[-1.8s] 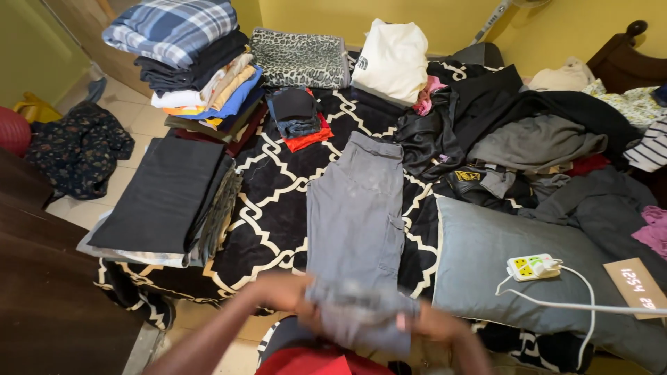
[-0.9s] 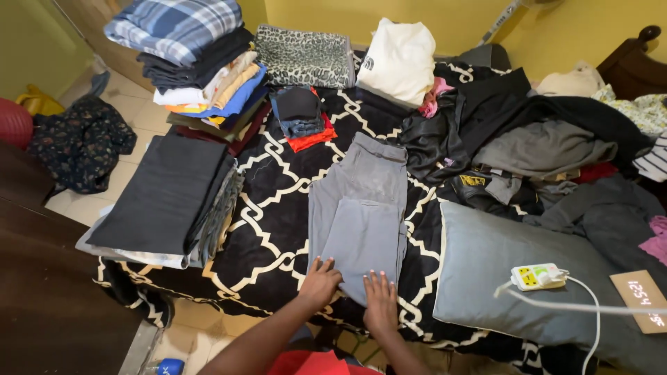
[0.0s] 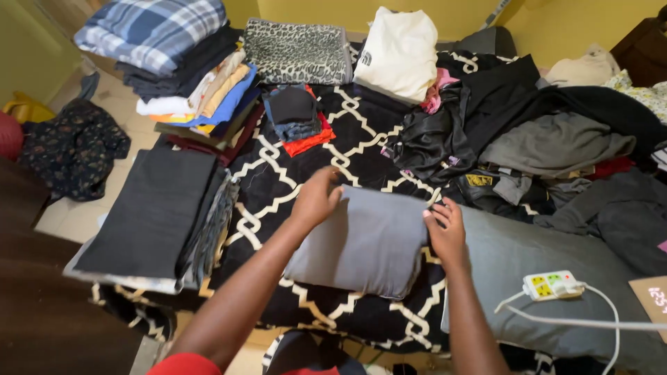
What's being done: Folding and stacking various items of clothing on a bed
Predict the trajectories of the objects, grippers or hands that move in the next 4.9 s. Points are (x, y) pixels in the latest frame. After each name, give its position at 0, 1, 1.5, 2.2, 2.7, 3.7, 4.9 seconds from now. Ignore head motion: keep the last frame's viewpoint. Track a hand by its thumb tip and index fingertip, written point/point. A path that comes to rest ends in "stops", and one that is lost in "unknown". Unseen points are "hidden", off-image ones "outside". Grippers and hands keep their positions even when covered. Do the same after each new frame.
gray trousers: (360, 242) (354, 232) (351, 233) (324, 248) (303, 240) (73, 144) (142, 210)
left hand: (342, 195)/(341, 181) (300, 253)/(296, 252) (278, 258)/(287, 272) (294, 253)/(306, 249) (285, 250)/(293, 233) (51, 178)/(30, 158) (110, 256)/(107, 254)
right hand: (421, 217)/(436, 205) (390, 257)/(393, 260) (388, 256)/(383, 255) (348, 274)/(341, 272) (338, 258)/(329, 249) (344, 270)/(339, 272) (357, 276)/(354, 279)

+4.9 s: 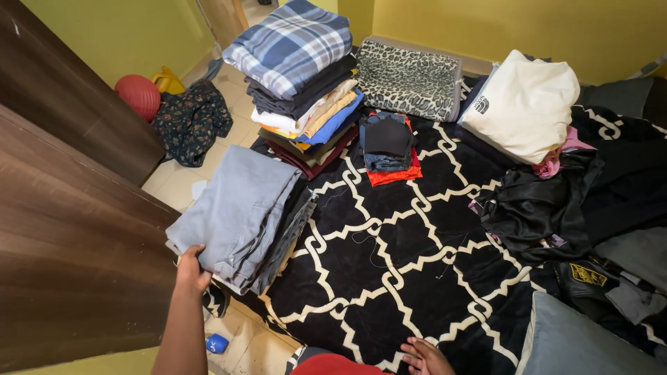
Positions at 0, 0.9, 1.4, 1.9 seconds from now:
left hand: (205, 246)/(203, 243) (282, 200)/(278, 157) (287, 189)/(292, 168) (273, 176)/(259, 162)
right hand: (413, 337)/(408, 338) (420, 341)/(417, 343) (423, 348)/(418, 349) (430, 355)/(424, 354)

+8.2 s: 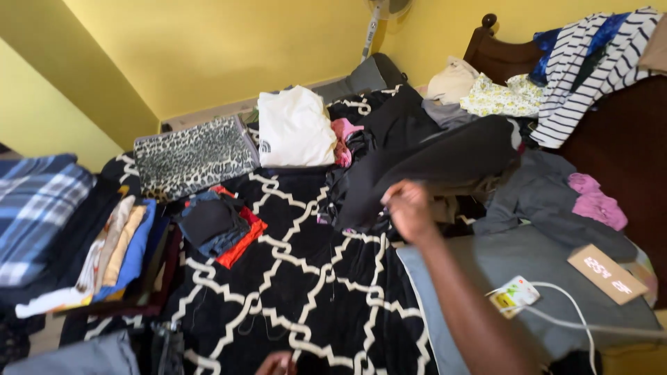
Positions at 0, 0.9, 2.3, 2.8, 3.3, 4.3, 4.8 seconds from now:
black pants with light gray waistband: (432, 161) (330, 340) outside outside outside outside outside
left hand: (287, 361)/(293, 357) outside outside outside unknown
right hand: (385, 200)/(389, 194) (379, 311)/(367, 307) outside (385, 289)/(389, 287) (385, 209)/(430, 104) (382, 356)/(403, 341) (298, 338)/(297, 330)

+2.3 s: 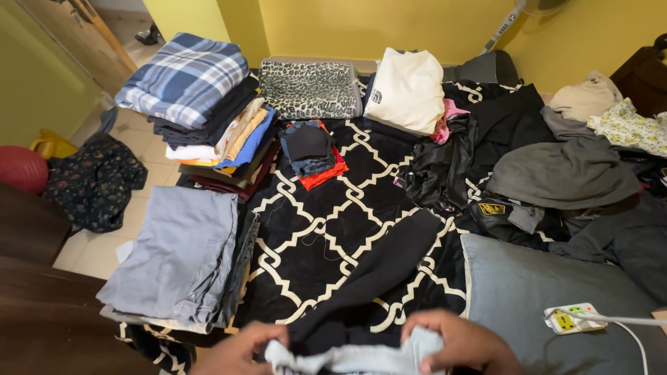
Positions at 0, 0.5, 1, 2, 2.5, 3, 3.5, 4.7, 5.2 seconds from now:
black pants with light gray waistband: (360, 307) (356, 308) (396, 222) (363, 313) (343, 292) (343, 275) (373, 307) (453, 107) (472, 164)
left hand: (278, 371)/(277, 356) (225, 271)/(241, 256) (197, 109)/(213, 113) (292, 269)/(293, 278) (351, 261)/(350, 257) (353, 270)/(364, 264) (341, 290)/(352, 278) (313, 95)/(318, 106) (329, 146)/(335, 159)
right hand: (422, 370)/(403, 347) (524, 199)/(536, 192) (631, 83)/outside (447, 290)/(471, 285) (374, 250)/(373, 246) (396, 266)/(399, 252) (400, 293)/(395, 263) unknown

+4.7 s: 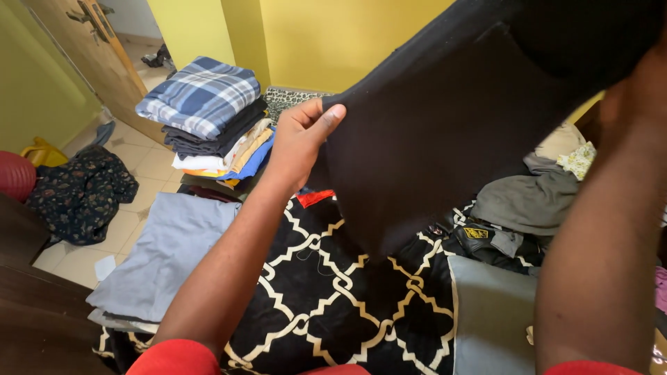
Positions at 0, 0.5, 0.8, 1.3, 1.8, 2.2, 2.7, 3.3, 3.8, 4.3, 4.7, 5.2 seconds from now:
black pants with light gray waistband: (448, 125) (464, 163) (475, 191) (359, 222) (354, 235) (358, 239) (356, 253) (354, 252) (354, 255) (351, 258) (344, 292) (346, 283)
left hand: (336, 110)/(339, 119) (353, 146)/(356, 158) (366, 177)/(379, 189) (337, 248)/(329, 256) (331, 306)/(329, 296) (341, 308)/(343, 306) (323, 336)/(329, 342) (313, 308)/(317, 313) (327, 327)/(323, 314) (322, 339)/(328, 330) outside (327, 370)/(337, 359)

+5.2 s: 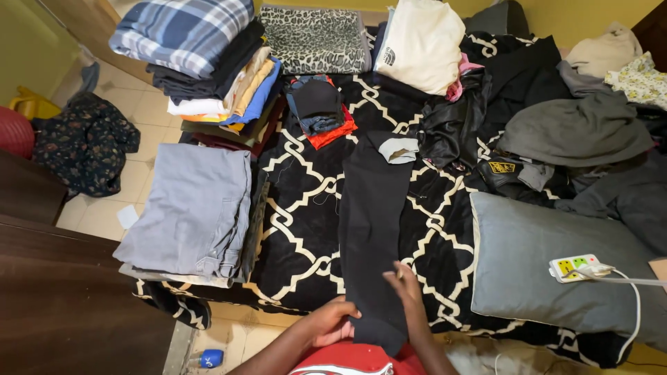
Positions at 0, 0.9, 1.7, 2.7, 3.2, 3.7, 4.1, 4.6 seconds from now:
black pants with light gray waistband: (373, 234) (375, 233) (377, 250) (373, 241) (376, 235) (378, 267) (379, 248) (377, 227)
left hand: (359, 318)/(368, 307) (360, 241)/(346, 243) (352, 281)/(348, 257) (356, 292)/(360, 292) (363, 277)/(350, 286) (384, 257)/(386, 242) (379, 196)/(387, 190) (363, 252)/(369, 259)
right hand: (386, 297)/(388, 274) (373, 332)/(359, 309) (401, 338)/(400, 319) (391, 300)/(392, 289) (380, 308)/(369, 287) (377, 336)/(373, 327) (387, 333)/(377, 323) (386, 249)/(389, 242)

